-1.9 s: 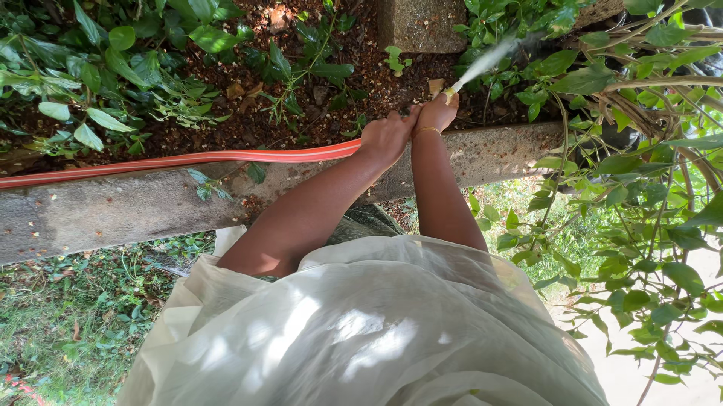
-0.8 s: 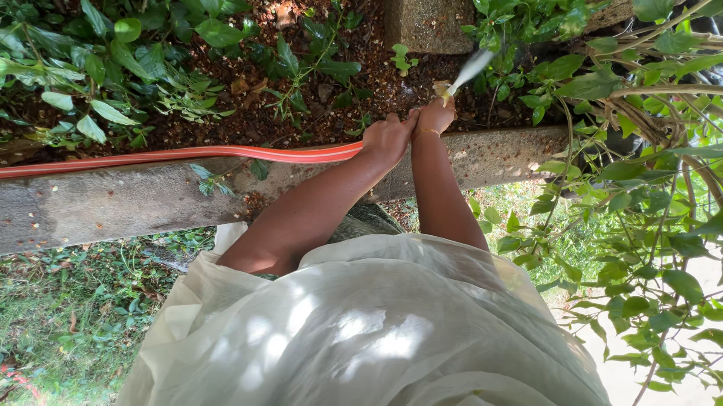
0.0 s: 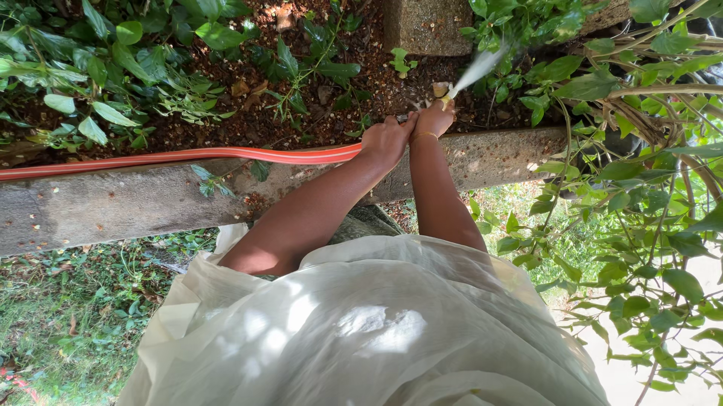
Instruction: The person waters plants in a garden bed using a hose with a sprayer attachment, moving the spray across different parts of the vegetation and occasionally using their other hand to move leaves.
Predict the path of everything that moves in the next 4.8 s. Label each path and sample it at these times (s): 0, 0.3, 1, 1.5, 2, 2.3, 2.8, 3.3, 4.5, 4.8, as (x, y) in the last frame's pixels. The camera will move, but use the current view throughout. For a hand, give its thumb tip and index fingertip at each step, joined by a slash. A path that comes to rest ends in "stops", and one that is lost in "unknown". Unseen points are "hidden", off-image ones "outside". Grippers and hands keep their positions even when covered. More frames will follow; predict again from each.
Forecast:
yellow spray nozzle: (446, 99) (447, 96) (444, 86) (447, 99) (446, 104) (446, 105) (445, 105) (446, 104) (357, 84) (332, 88)
orange garden hose: (282, 157) (282, 158) (281, 158) (282, 157) (283, 157) (283, 157) (282, 156) (283, 154) (252, 155) (247, 156)
left hand: (395, 134)/(416, 110) (397, 132)/(417, 106) (394, 133)/(414, 105) (394, 132)/(415, 109) (396, 135)/(415, 111) (396, 135)/(415, 112) (395, 136)/(415, 112) (395, 136)/(414, 112) (364, 134)/(357, 103) (357, 132)/(343, 103)
right hand: (441, 104)/(448, 100) (440, 102)/(448, 96) (438, 91)/(452, 83) (442, 104)/(446, 100) (442, 106)/(443, 105) (442, 107)/(446, 108) (440, 108)/(446, 106) (441, 108)/(448, 105) (360, 81)/(355, 85) (334, 86)/(328, 86)

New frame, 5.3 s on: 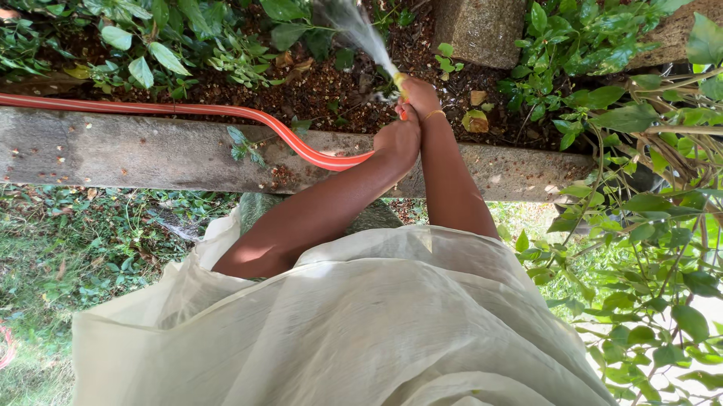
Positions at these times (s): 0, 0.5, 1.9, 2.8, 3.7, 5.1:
yellow spray nozzle: (401, 82) (469, 112) (470, 116) (477, 114) (469, 120) (401, 37)
orange garden hose: (290, 138) (302, 133) (300, 136) (303, 134) (290, 128) (199, 107)
left hand: (403, 135)/(404, 106) (422, 139)/(440, 115) (422, 140)/(438, 117) (422, 139)/(442, 116) (411, 144)/(438, 122) (348, 79)/(368, 46)
right hand: (403, 83)/(396, 79) (438, 122)/(453, 126) (450, 122)/(456, 128) (470, 115)/(466, 117) (459, 122)/(475, 120) (390, 38)/(410, 31)

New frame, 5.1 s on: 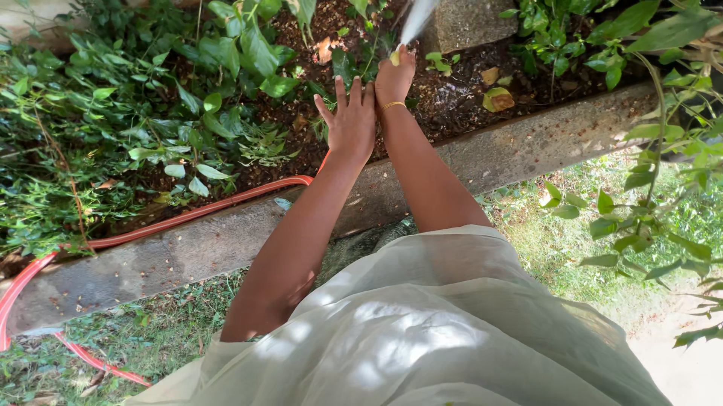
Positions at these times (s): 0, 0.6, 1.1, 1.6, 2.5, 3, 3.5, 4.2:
yellow spray nozzle: (396, 55) (384, 57) (366, 47) (374, 51) (420, 70) (444, 77) (414, 63) (345, 52)
orange garden hose: (260, 191) (250, 196) (244, 196) (245, 196) (257, 201) (264, 197) (261, 196) (240, 201)
left hand: (361, 117)/(366, 83) (340, 120)/(348, 82) (330, 117)/(331, 78) (330, 118)/(339, 75) (363, 116)/(380, 86) (370, 118)/(397, 89) (355, 118)/(375, 82) (306, 116)/(305, 81)
right hand: (387, 62)/(404, 46) (371, 60)/(393, 41) (356, 53)/(371, 32) (364, 57)/(382, 40) (409, 74)/(428, 63) (428, 75)/(450, 64) (402, 67)/(421, 54) (334, 58)/(348, 40)

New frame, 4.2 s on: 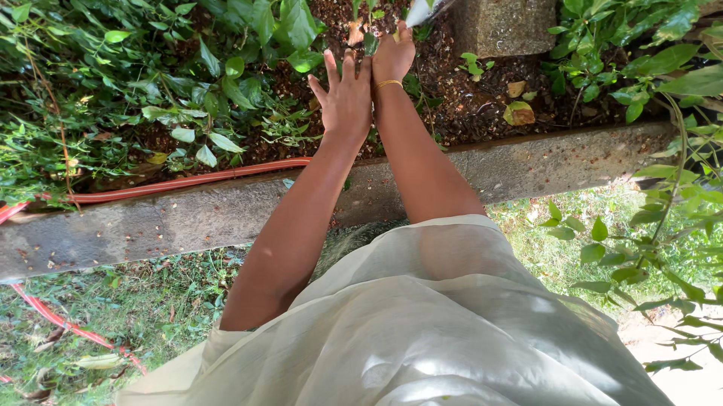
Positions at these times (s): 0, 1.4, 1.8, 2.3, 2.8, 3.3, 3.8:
yellow spray nozzle: (399, 35) (252, 33) (233, 47) (235, 39) (266, 42) (277, 45) (277, 45)
orange garden hose: (260, 168) (221, 165) (223, 163) (227, 163) (238, 161) (245, 158) (244, 158)
left hand: (356, 92)/(363, 55) (275, 93)/(242, 72) (290, 85)/(228, 74) (301, 90)/(239, 73) (320, 93)/(262, 74) (326, 90)/(275, 72) (326, 90)/(280, 71)
right hand: (386, 39)/(404, 23) (244, 43)/(241, 25) (230, 60)/(233, 56) (243, 53)/(229, 32) (271, 54)/(267, 41) (275, 49)/(290, 57) (283, 57)/(282, 50)

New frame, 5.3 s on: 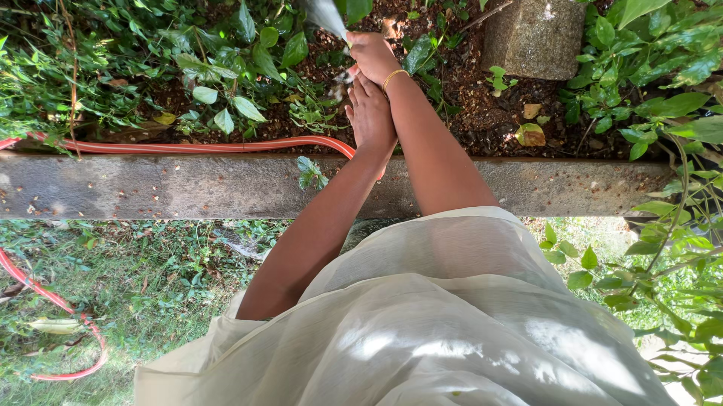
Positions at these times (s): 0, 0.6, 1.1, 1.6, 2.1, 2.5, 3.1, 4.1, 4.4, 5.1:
yellow spray nozzle: (350, 43) (356, 43) (386, 41) (397, 34) (398, 36) (400, 34) (411, 31) (478, 84) (500, 103) (454, 65)
orange garden hose: (280, 143) (281, 145) (288, 145) (293, 147) (294, 147) (294, 145) (299, 148) (307, 154) (315, 153) (305, 151)
left hand: (394, 109)/(357, 73) (399, 109)/(358, 76) (415, 113)/(384, 76) (416, 110)/(391, 72) (417, 111)/(391, 73) (418, 113)/(392, 73) (423, 112)/(397, 72) (433, 142)/(450, 103) (444, 143)/(469, 113) (438, 133)/(434, 93)
right hand: (351, 49)/(347, 36) (358, 52)/(353, 37) (387, 54)/(385, 36) (396, 48)/(399, 22) (397, 48)/(401, 23) (401, 49)/(406, 24) (410, 43)/(418, 15) (470, 89)/(482, 77) (495, 100)/(510, 94) (449, 72)/(459, 55)

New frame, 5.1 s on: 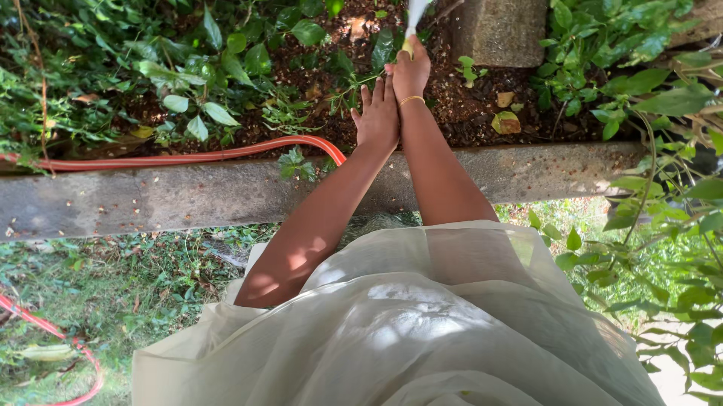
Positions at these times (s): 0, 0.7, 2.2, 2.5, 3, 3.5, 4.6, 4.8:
yellow spray nozzle: (408, 46) (264, 60) (265, 76) (269, 76) (273, 76) (273, 75) (266, 72) (267, 73)
orange garden hose: (271, 144) (233, 152) stops
left hand: (394, 112)/(386, 72) (328, 104)/(278, 86) (336, 105)/(273, 94) (339, 105)/(278, 94) (346, 110)/(282, 94) (341, 107)/(282, 93) stops
right hand: (403, 54)/(412, 36) (272, 69)/(261, 53) (271, 81)/(261, 71) (277, 82)/(268, 72) (278, 81)/(268, 71) (279, 82)/(270, 70) (267, 78)/(257, 64) (270, 79)/(261, 66)

